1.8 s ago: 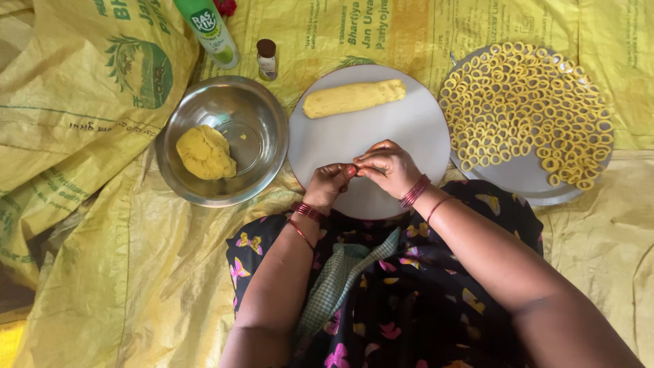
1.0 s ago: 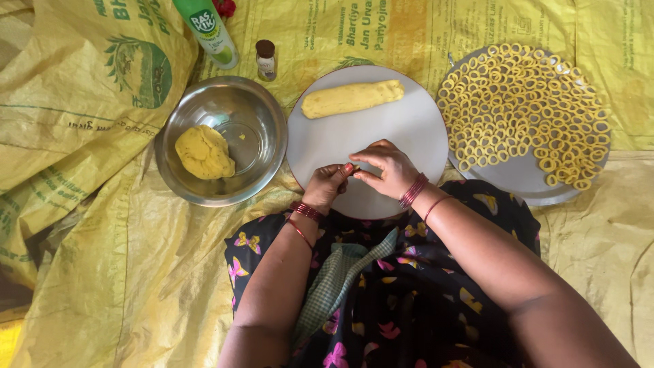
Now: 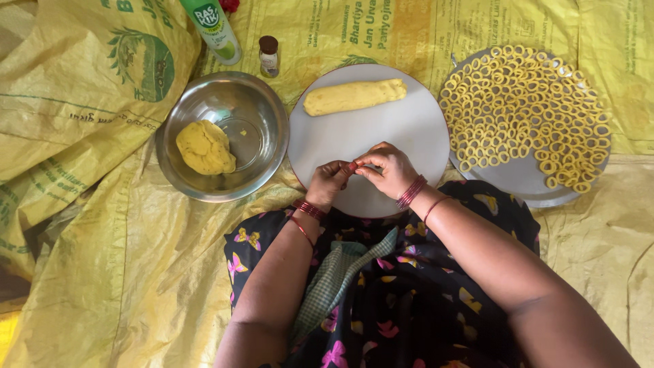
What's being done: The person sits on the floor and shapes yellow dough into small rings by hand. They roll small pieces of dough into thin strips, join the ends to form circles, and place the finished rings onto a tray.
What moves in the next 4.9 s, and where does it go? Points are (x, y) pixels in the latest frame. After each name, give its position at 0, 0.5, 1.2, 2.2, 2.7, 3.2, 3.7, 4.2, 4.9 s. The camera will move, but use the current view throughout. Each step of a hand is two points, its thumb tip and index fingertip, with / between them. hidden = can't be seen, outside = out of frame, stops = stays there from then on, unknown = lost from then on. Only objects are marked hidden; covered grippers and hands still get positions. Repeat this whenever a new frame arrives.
small yellow dough strip: (358, 166) (358, 161) (360, 164) (372, 161) (377, 166) hidden hidden hidden hidden
left hand: (354, 165)/(356, 172) (355, 166)/(357, 161) (354, 167)/(358, 169) (329, 152)/(345, 161) (335, 158)/(335, 160) (330, 155)/(343, 163) (300, 149)/(349, 157) (296, 149)/(338, 154) (302, 148)/(340, 154)
right hand: (358, 170)/(357, 164) (364, 163)/(362, 155) (362, 167)/(357, 160) (369, 161)/(373, 160) (388, 157)/(390, 145) (364, 180)/(379, 145) stops

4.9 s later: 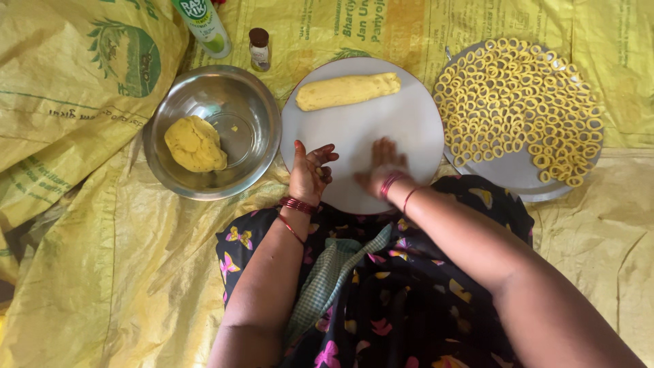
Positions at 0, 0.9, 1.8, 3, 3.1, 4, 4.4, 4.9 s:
right hand: (354, 172)/(377, 138) (362, 166)/(386, 131) (375, 170)/(368, 136) (356, 186)/(373, 151) (348, 188)/(368, 153) (355, 178)/(381, 146) (369, 162)/(400, 132) (372, 161)/(402, 132)

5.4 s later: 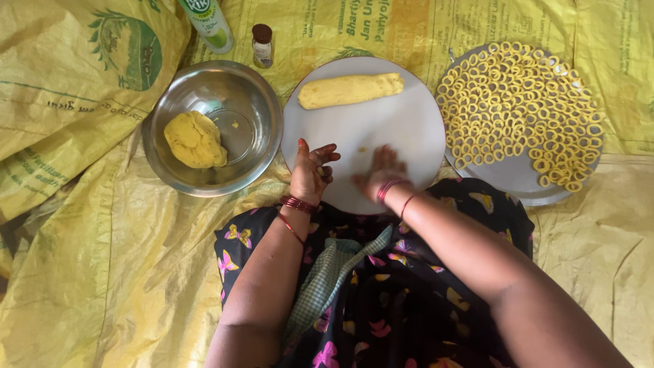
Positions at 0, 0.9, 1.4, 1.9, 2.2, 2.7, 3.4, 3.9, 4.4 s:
left hand: (299, 140)/(335, 148) (298, 138)/(335, 146) (323, 157)/(328, 154) (325, 159)/(333, 156) (328, 157)/(335, 157) stops
right hand: (352, 175)/(379, 145) (399, 143)/(397, 141) (391, 153)/(387, 146) (396, 144)/(394, 141) (364, 181)/(380, 145) (359, 158)/(387, 129) (388, 142)/(384, 137) (383, 139)/(379, 137) (390, 158)/(386, 153)

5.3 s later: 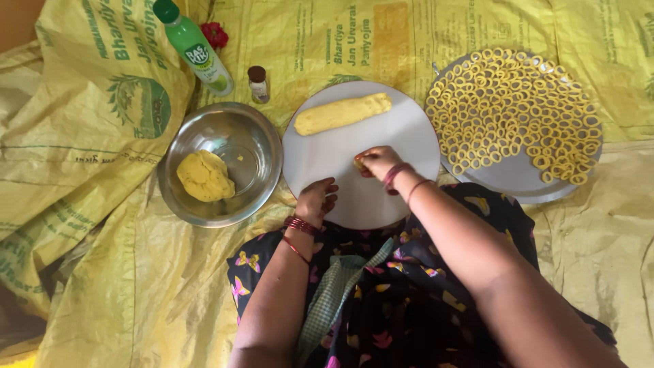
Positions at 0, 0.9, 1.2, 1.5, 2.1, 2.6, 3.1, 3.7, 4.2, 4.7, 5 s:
small yellow dough strip: (359, 164) (374, 159) (375, 158) (372, 159) (373, 159) (375, 154) (374, 155) (371, 156) (366, 156) (371, 150) (376, 144)
right hand: (358, 160)/(356, 161) (378, 152)/(372, 153) (375, 161)/(371, 155) (375, 153)/(373, 153) (375, 154)/(366, 155) (378, 147)/(366, 148) (374, 155)/(368, 150) (377, 144)/(368, 150) (373, 154)/(367, 150) (378, 145)/(370, 146) (378, 148)/(375, 139)

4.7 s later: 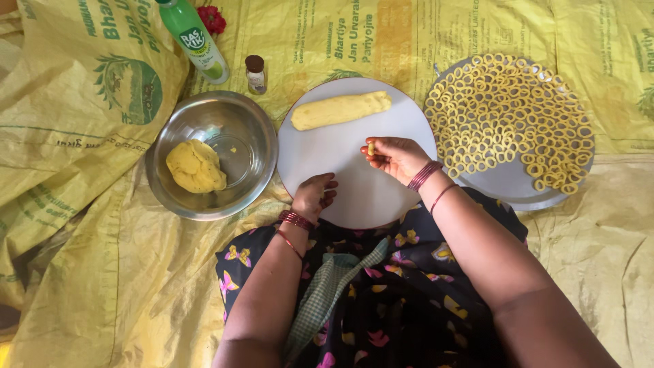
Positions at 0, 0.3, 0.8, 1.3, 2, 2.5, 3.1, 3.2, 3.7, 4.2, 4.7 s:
small yellow dough strip: (371, 148) (376, 142) (381, 133) (379, 143) (377, 143) (377, 153) (370, 157) (374, 157) (368, 156) (362, 173) (354, 163)
left hand: (329, 176)/(333, 175) (329, 176)/(333, 176) (329, 176)/(334, 176) (327, 175)/(332, 174) (327, 176)/(333, 174) (327, 176)/(333, 175) (328, 176)/(333, 175) (328, 176)/(333, 175) (326, 174)/(333, 174) (296, 156)/(330, 155) (286, 155)/(330, 147)
right hand: (379, 144)/(370, 144) (378, 147)/(375, 137) (382, 141)/(380, 132) (384, 139)/(380, 134) (383, 140)/(372, 135) (382, 144)/(379, 142) (378, 146)/(371, 152) (379, 146)/(375, 154) (375, 149)/(364, 153) (360, 166)/(361, 163) (352, 156)/(347, 153)

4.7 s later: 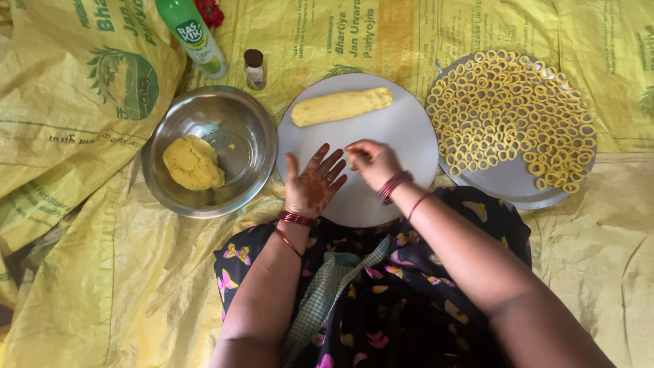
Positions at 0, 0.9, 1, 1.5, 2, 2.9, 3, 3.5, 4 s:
left hand: (284, 153)/(329, 145) (326, 168)/(331, 164) stops
right hand: (351, 155)/(346, 151) (368, 173)/(369, 172) (365, 184)/(370, 175) (353, 175)/(378, 143) (350, 177)/(378, 147) (336, 203)/(361, 168) (336, 204)/(361, 170) (337, 203)/(362, 169) (349, 188)/(375, 153)

